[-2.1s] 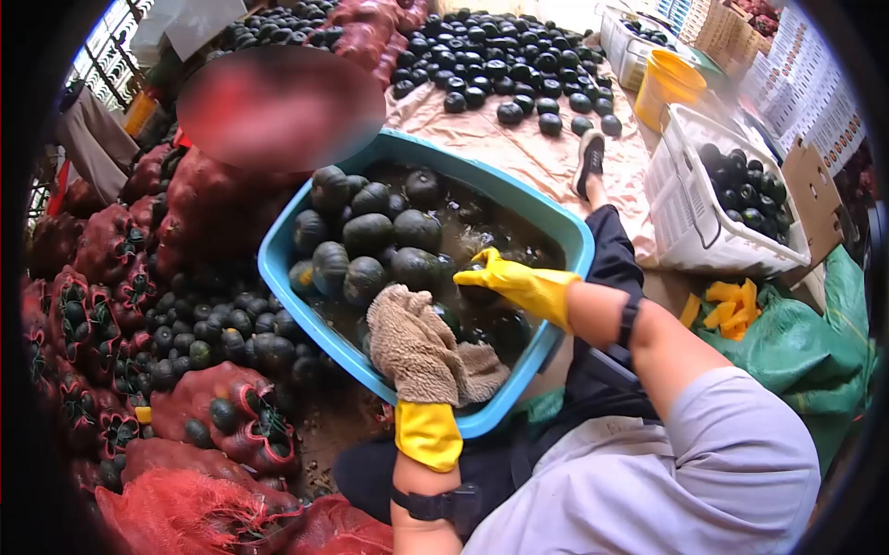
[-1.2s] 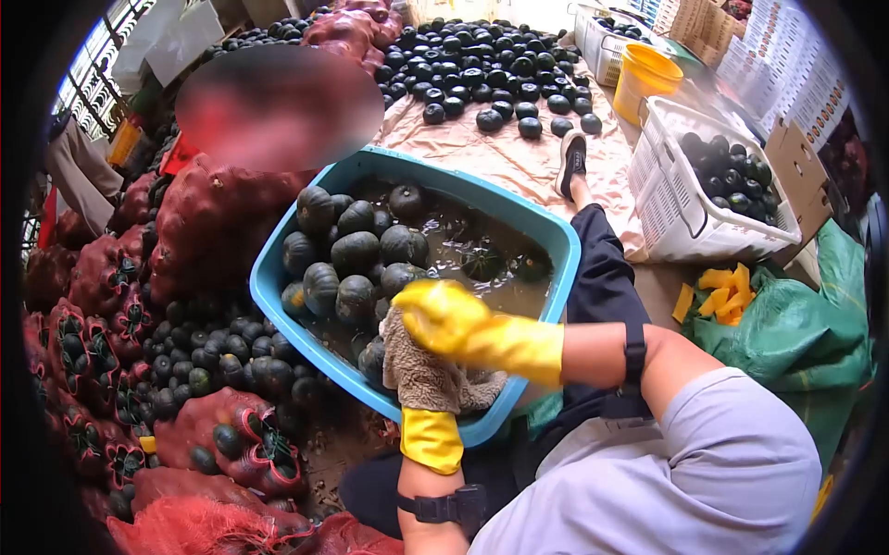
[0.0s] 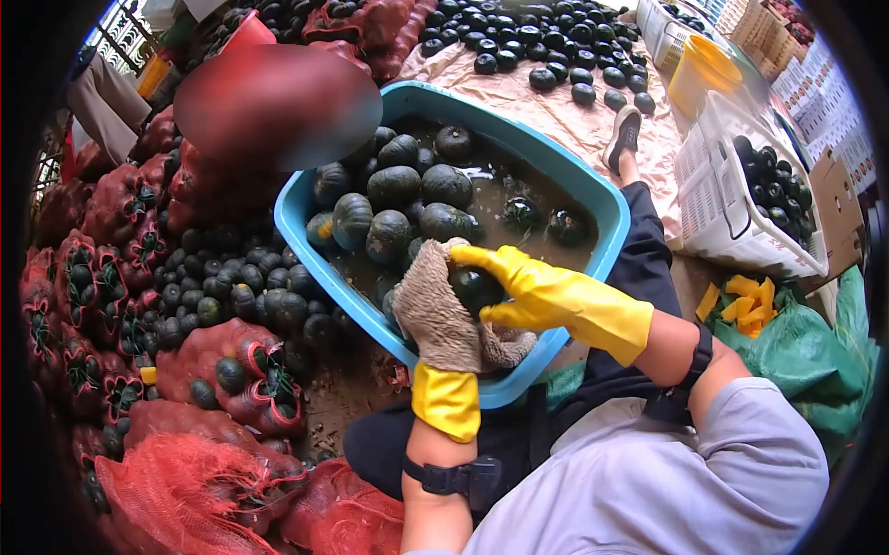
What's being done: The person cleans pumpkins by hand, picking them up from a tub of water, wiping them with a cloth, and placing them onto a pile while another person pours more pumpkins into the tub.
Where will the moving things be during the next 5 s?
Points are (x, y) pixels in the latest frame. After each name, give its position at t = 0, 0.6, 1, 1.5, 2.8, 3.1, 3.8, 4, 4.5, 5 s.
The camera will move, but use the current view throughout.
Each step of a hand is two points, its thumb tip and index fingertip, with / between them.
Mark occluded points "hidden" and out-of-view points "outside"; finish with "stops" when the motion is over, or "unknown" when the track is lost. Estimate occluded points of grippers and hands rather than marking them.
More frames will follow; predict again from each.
beige fluffy cloth: (442, 312) (440, 318) (452, 312) (466, 311) (430, 322) (433, 317) (445, 323) (466, 312) (434, 319) (442, 313)
dark green pumpkin: (475, 289) (710, 154) hidden hidden hidden hidden hidden hidden hidden hidden
dark green pumpkin: hidden (542, 296) (541, 296) (472, 235) (466, 302) (469, 294) (475, 286) (484, 267) (525, 268) (526, 279)
left hand: (437, 255)/(449, 248) (421, 256)/(437, 240) (420, 254)/(443, 228) (453, 252)/(467, 237) (440, 272)/(446, 258) (479, 275)/(456, 258) (459, 267)/(463, 261) (470, 251)/(468, 231) (408, 269)/(432, 260) (425, 254)/(443, 251)
right hand: (481, 319)/(464, 261) (694, 150)/(674, 138) (525, 305)/(521, 274) (453, 254)/(460, 218) (463, 305)/(456, 266) (471, 312)/(462, 253) (480, 271)/(482, 254) (479, 278)/(488, 235) (536, 276)/(515, 259) (515, 294)/(513, 274)

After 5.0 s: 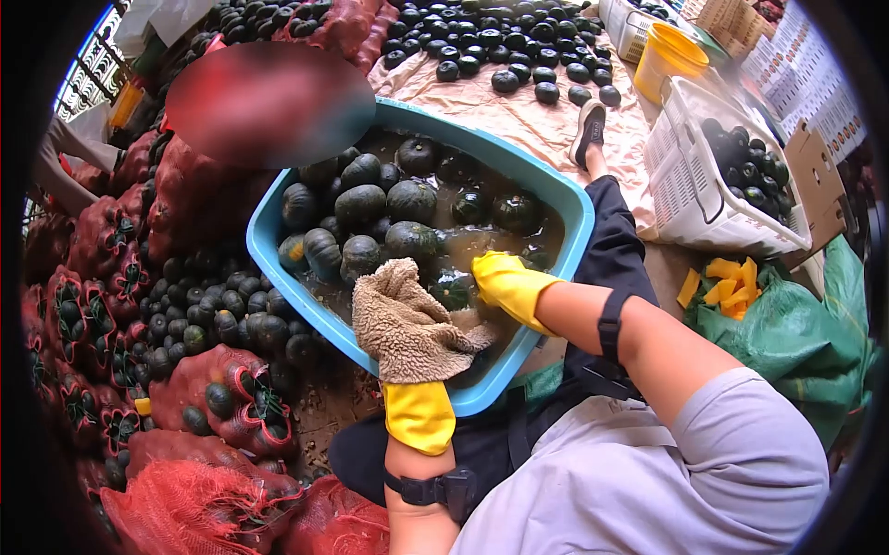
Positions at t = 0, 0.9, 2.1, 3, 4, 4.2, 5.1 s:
dark green pumpkin: (495, 284) (545, 200) hidden hidden hidden hidden hidden
green pumpkin with yellow patch: (509, 260) (509, 260) (445, 298) (434, 305) (425, 300) (421, 300) (427, 284)
left hand: (388, 270)/(405, 265) (411, 279)/(416, 271) (427, 274)/(439, 262) (471, 288)/(458, 257) (438, 291)/(424, 272) (429, 289)/(412, 273) (425, 285)/(411, 269)
right hand: (485, 300)/(483, 280) (549, 189)/(534, 188) (431, 313)/(424, 266) (436, 327)/(413, 287) (432, 317)/(420, 263) (421, 297)/(421, 266) (431, 298)/(432, 264)

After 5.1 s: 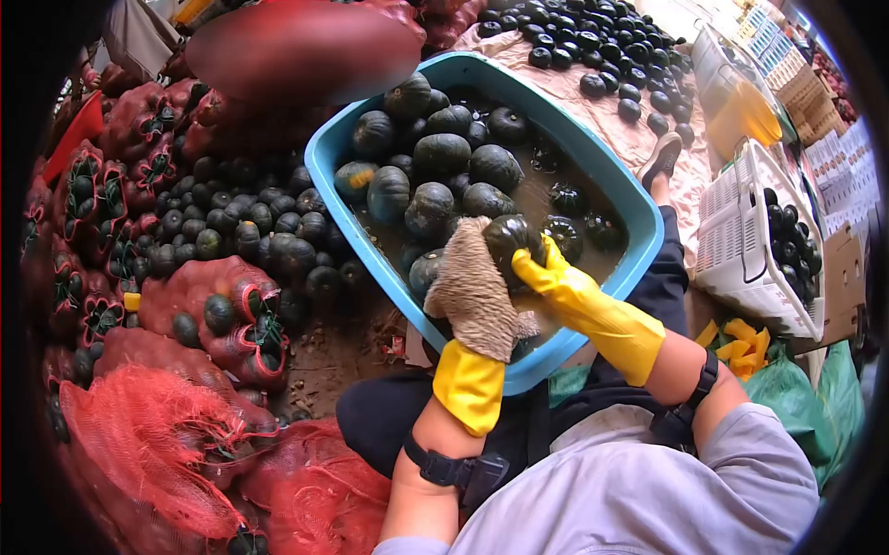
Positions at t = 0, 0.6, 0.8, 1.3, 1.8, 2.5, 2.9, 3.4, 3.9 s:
beige fluffy cloth: (472, 291) (492, 287) (492, 293) (473, 289) (459, 288) (464, 292) (465, 282) (468, 281) (498, 298)
green pumpkin with yellow patch: (511, 250) (527, 232) (527, 255) (561, 258) (556, 258) (635, 199) hidden hidden hidden
dark green pumpkin: hidden hidden hidden hidden hidden hidden hidden (553, 273) (522, 233)
left hand: (503, 250)/(492, 231) (535, 242)/(517, 218) (527, 253)/(520, 222) (494, 245)/(497, 249) (436, 222)/(465, 226) (461, 235)/(475, 234) (457, 224)/(478, 214) (499, 263)/(488, 253) (560, 254)/(545, 223)
right hand: (512, 265)/(513, 232) (529, 226)/(552, 191) (518, 260)/(524, 227) (586, 223)/(545, 234) (541, 277)/(547, 244) (635, 193)/(624, 178) (589, 257)/(578, 228) (539, 298)/(538, 253) (489, 259)/(504, 213)

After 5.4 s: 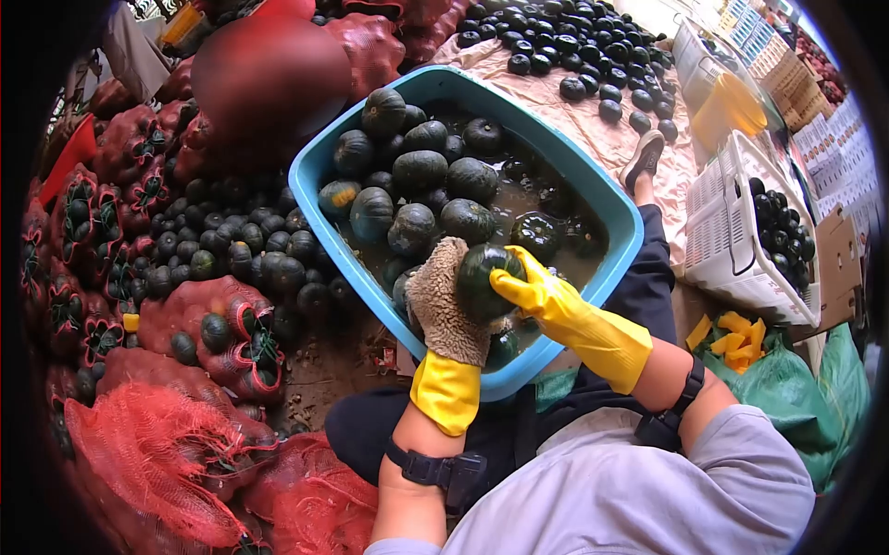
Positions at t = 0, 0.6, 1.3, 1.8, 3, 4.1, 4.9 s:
beige fluffy cloth: (444, 305) (461, 303) (433, 303) (438, 300) (417, 300) (440, 299) (440, 287)
dark green pumpkin: (489, 282) (502, 267) (480, 291) (477, 280) (521, 259) (690, 181) hidden
left hand: (493, 291)/(475, 254) (514, 302)/(487, 253) (495, 288)/(461, 241) (463, 243)/(468, 243) (401, 252)/(427, 246) (447, 248)/(451, 246) (481, 266)/(471, 256)
right hand: (486, 281)/(494, 255) (504, 276)/(499, 255) (479, 302)/(472, 245) (479, 273)/(476, 242) (537, 229)/(500, 244) (692, 170)/(674, 165) (517, 252)/(498, 217)

